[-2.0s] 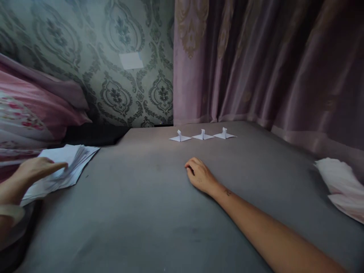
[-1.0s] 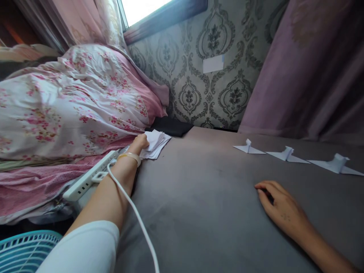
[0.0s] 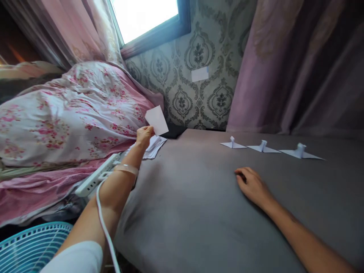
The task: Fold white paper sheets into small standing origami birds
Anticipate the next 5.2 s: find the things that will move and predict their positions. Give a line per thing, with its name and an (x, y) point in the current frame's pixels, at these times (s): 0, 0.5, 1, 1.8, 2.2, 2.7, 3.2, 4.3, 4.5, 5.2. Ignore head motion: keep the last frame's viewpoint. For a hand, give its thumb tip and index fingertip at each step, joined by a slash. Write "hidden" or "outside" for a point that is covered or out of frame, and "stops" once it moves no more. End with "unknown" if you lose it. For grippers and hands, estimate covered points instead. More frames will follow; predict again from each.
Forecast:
white paper sheet: (157, 121) (220, 170) (219, 183) (225, 180) (223, 180) (225, 184) (223, 183) (222, 181) (222, 182) (230, 183)
left hand: (155, 128)/(155, 129) (219, 172)/(222, 170) (211, 181)/(205, 169) (209, 183)/(215, 176) (205, 185)/(212, 185) (211, 184)/(207, 192) (208, 185)/(202, 190) (205, 193)/(211, 198) (200, 192)/(203, 199) (226, 194)/(224, 192)
right hand: (238, 176)/(234, 174) (232, 172)/(231, 173) (235, 183)/(236, 170) (239, 185)/(235, 178) (241, 189)/(234, 186) (240, 190)/(243, 197) (240, 189)/(249, 198) (237, 202)/(222, 195) (249, 201)/(234, 197) (258, 191)/(246, 184)

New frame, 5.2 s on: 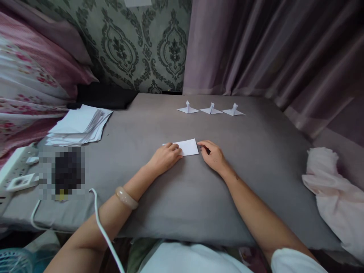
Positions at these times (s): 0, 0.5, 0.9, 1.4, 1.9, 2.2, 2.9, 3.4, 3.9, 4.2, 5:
white paper sheet: (184, 147) (178, 148) (185, 151) (187, 150) (186, 151) (186, 150) (183, 152) stops
left hand: (182, 157)/(180, 155) (173, 144)/(172, 147) (171, 154)/(176, 152) (179, 152)/(177, 156) (180, 153)/(180, 152) (185, 160)/(186, 157) (177, 158)/(177, 159) (175, 155)/(175, 158) (175, 158)/(179, 153) (177, 158)/(180, 158) (176, 153)/(176, 158)
right hand: (204, 148)/(196, 145) (198, 153)/(194, 138) (190, 157)/(190, 160) (191, 155)/(194, 160) (191, 155)/(195, 157) (193, 155)/(188, 152) (189, 158)/(186, 158) (191, 157)/(190, 158) (192, 158)/(188, 161) (190, 162)/(189, 156) (190, 156)/(192, 160)

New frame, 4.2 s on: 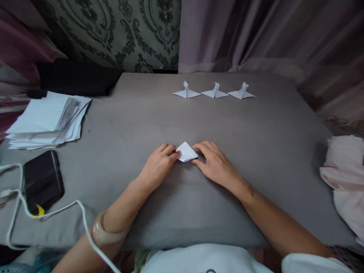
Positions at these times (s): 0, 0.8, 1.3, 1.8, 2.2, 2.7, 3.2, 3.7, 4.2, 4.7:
left hand: (178, 157)/(182, 155) (176, 151)/(176, 156) (177, 149)/(174, 154) (178, 149)/(175, 154) (178, 153)/(178, 155) (180, 153)/(178, 159) (181, 148)/(177, 156) (182, 150)/(177, 154) (181, 150)/(177, 150) (183, 156)/(190, 152)
right hand: (194, 160)/(192, 153) (193, 153)/(195, 157) (193, 153)/(196, 157) (194, 153)/(194, 158) (195, 156)/(194, 158) (196, 153)/(195, 156) (195, 150)/(196, 155) (195, 150)/(196, 155) (195, 151)/(198, 154) (201, 149)/(198, 147)

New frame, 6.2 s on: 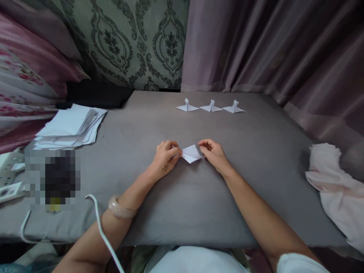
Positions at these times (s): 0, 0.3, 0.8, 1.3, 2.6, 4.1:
white paper sheet: (191, 154) (188, 154) (186, 151) (187, 149) (178, 151) (184, 146)
left hand: (178, 154)/(181, 155) (179, 152)/(182, 152) (183, 152)/(179, 147) (185, 154)/(180, 144) (178, 143)/(178, 144) (175, 147)/(166, 135)
right hand: (200, 147)/(198, 145) (191, 153)/(191, 146) (191, 153)/(193, 144) (202, 140)/(185, 148) (184, 153)/(181, 152) (196, 145)/(199, 131)

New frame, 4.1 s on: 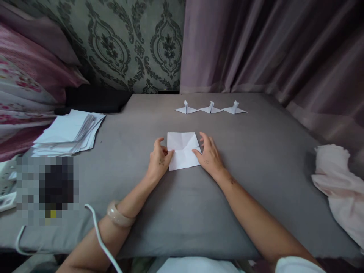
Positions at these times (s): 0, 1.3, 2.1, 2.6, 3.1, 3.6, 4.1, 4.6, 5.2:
left hand: (174, 151)/(165, 139) (190, 158)/(187, 162) (186, 163)/(189, 163) (187, 160)/(185, 161) (187, 156)/(185, 159) stops
right hand: (196, 149)/(199, 134) (203, 164)/(202, 166) (204, 163)/(202, 166) (204, 163)/(202, 165) (203, 161)/(203, 165) (202, 161)/(203, 165) (203, 162)/(206, 163) (209, 159)/(209, 158) (204, 150)/(205, 149)

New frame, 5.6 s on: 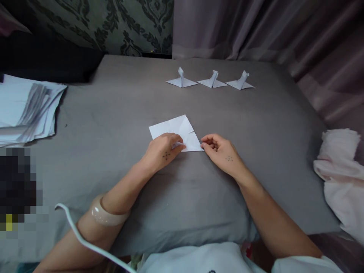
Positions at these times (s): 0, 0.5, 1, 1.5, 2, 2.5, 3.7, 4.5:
white paper sheet: (177, 132) (177, 132) (177, 132) (176, 134) (177, 133) (182, 134) (186, 134) (186, 133)
left hand: (184, 145)/(182, 145) (184, 145)/(182, 145) (179, 142)/(179, 136) (176, 143)/(176, 134) (170, 145)/(179, 135) (175, 142)/(180, 143) (184, 153)/(190, 152) (179, 151)/(195, 151)
right hand: (204, 145)/(201, 141) (202, 150)/(199, 143) (192, 149)/(191, 145) (194, 150)/(189, 148) (196, 155)/(183, 152) (195, 156)/(183, 151) (201, 149)/(204, 155) (207, 147)/(206, 150)

